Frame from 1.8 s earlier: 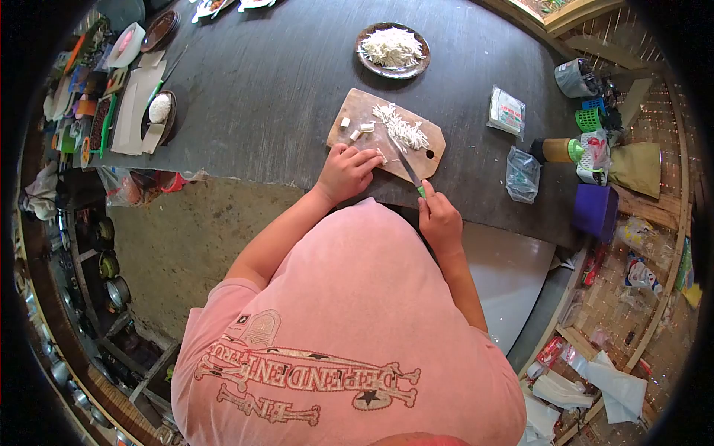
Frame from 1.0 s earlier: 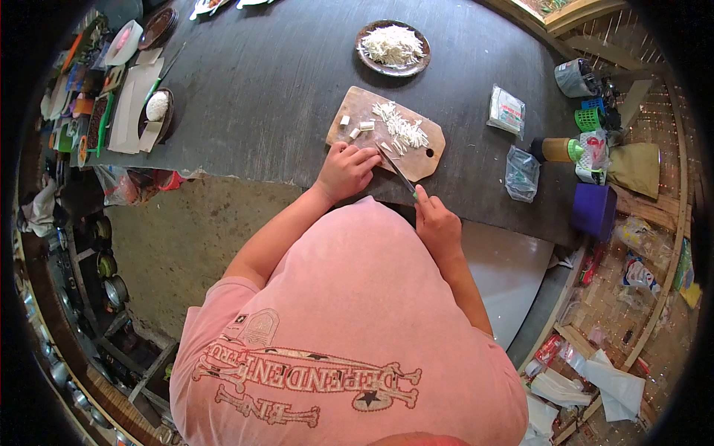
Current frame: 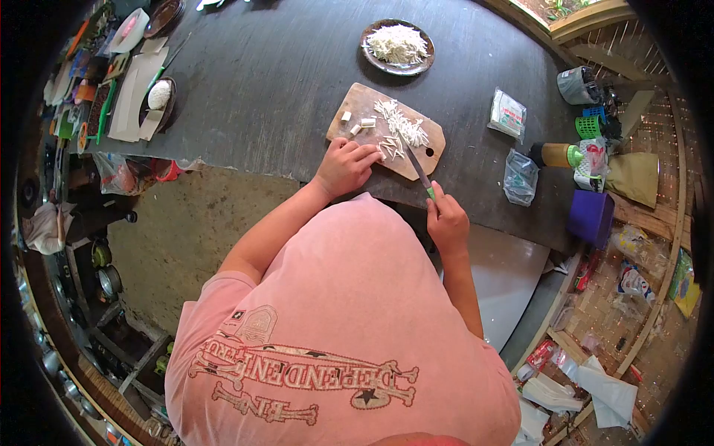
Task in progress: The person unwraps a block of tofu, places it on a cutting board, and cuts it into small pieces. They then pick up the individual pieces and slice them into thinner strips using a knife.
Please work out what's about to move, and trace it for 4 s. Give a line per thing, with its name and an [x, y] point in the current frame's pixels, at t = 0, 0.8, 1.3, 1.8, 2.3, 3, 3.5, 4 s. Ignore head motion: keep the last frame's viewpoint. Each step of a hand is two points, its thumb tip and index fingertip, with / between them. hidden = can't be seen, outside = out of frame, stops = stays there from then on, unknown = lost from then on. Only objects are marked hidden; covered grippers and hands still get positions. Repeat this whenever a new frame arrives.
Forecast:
green-handled knife: [419, 171] [410, 164] [420, 164] [412, 169] [410, 167] [409, 174] [404, 178] [403, 177]
right hand: [430, 198]/[433, 179] [420, 193]/[425, 174] [429, 194]/[432, 175] [422, 199]/[425, 179] [419, 194]/[423, 173] [421, 200]/[424, 181] [417, 205]/[419, 185] [418, 205]/[419, 186]

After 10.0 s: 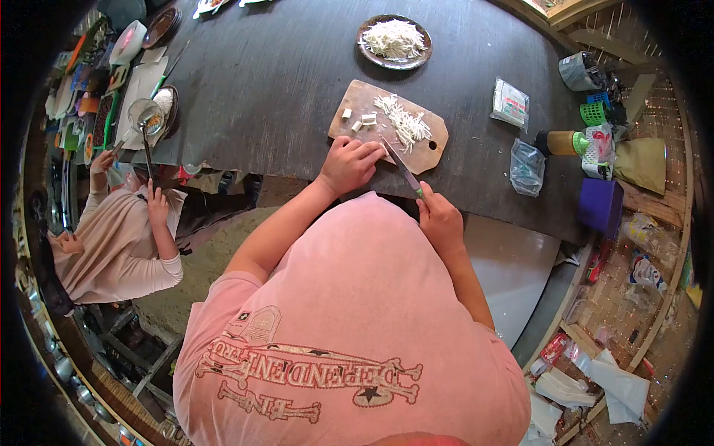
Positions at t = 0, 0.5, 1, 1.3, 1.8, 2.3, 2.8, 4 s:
green-handled knife: [408, 174] [405, 172] [411, 172] [425, 165] [411, 174] [409, 172] [408, 173] [418, 167]
right hand: [419, 200]/[421, 180] [420, 200]/[422, 180] [420, 199]/[420, 180] [431, 193]/[436, 175] [422, 199]/[425, 180] [421, 197]/[424, 179] [419, 200]/[422, 180] [430, 191]/[434, 174]

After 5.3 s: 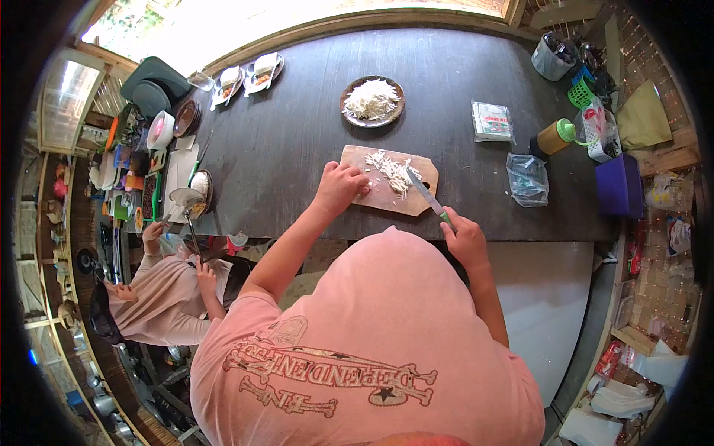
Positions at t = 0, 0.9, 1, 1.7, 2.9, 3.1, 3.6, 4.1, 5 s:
green-handled knife: [430, 198] [404, 165] [398, 165] [385, 155] [391, 151] [393, 151] [391, 152] [387, 160] [403, 210]
small white tofu piece: [367, 182] [400, 188] [400, 188] [389, 181] [391, 180] [392, 180] [392, 181] [387, 187] [365, 197]
left hand: [366, 185]/[365, 181] [396, 185]/[400, 190] [397, 188]/[401, 189] [387, 185]/[386, 178] [386, 184]/[386, 178] [385, 181]/[388, 180] [385, 182]/[388, 179] [381, 190]/[382, 184] [362, 194]/[359, 189]
right hand: [443, 222]/[445, 204] [404, 194]/[412, 191] [400, 192]/[407, 189] [390, 185]/[396, 192] [390, 181]/[390, 179] [391, 181]/[392, 178] [388, 183]/[395, 181] [386, 189]/[392, 188] [420, 225]/[421, 216]

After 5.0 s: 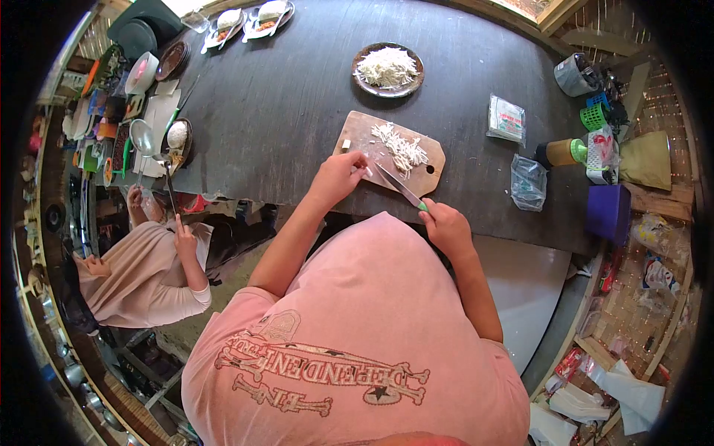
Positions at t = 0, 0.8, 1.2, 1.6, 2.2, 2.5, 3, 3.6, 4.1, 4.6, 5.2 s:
green-handled knife: [406, 192] [417, 183] [411, 196] [412, 199] [405, 190] [418, 191] [411, 194] [426, 193] [413, 190] [410, 185] [407, 195]
small white tofu piece: [367, 171] [387, 172] stops
left hand: [364, 168]/[362, 162] [385, 171]/[385, 164] [381, 174]/[384, 169] [379, 184]/[386, 172] stops
right hand: [422, 210]/[424, 201] [430, 203]/[432, 192] [425, 222]/[429, 206] [424, 224]/[428, 208] [415, 215]/[418, 198] [426, 218]/[429, 203] [423, 222]/[427, 206] [434, 221]/[436, 206] [424, 216]/[428, 200] [420, 209]/[422, 199] [418, 220]/[423, 204]

